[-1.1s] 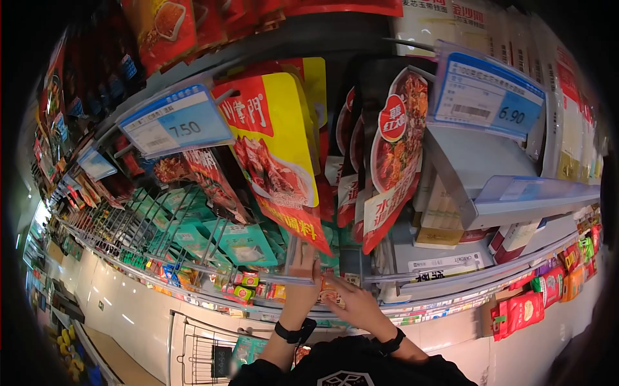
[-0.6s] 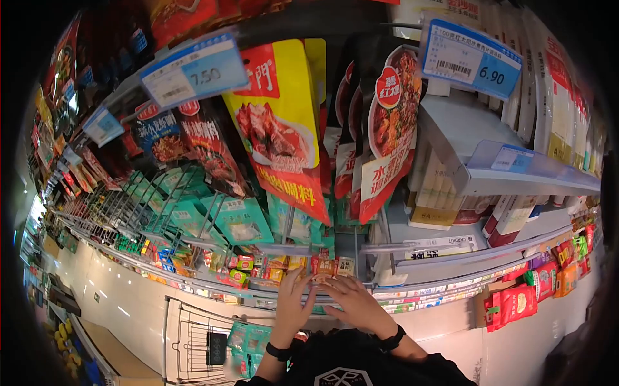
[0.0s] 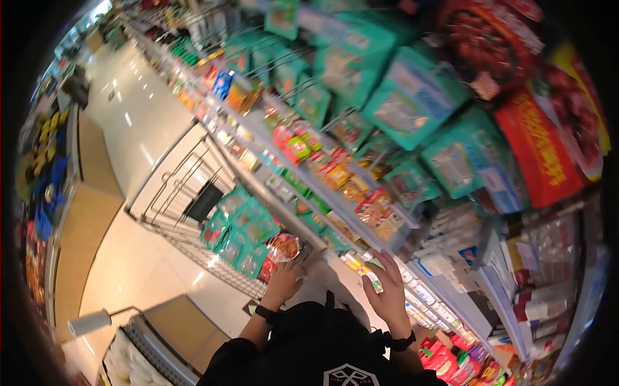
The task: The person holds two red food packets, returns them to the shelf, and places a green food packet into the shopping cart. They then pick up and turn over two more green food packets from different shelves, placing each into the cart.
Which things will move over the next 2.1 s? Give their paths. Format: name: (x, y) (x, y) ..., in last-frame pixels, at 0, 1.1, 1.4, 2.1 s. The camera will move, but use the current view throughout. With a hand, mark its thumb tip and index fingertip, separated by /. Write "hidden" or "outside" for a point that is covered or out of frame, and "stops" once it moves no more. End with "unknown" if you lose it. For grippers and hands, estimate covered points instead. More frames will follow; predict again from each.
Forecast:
green food packet: (251, 261) (251, 261) (250, 255) (343, 268)
left hand: (303, 282)/(300, 269) (252, 274)/(255, 275) (250, 268)/(252, 269) (318, 290)/(321, 281)
right hand: (366, 278)/(369, 265) (336, 296)/(337, 291) (342, 294)/(342, 288) (335, 296)/(329, 288)

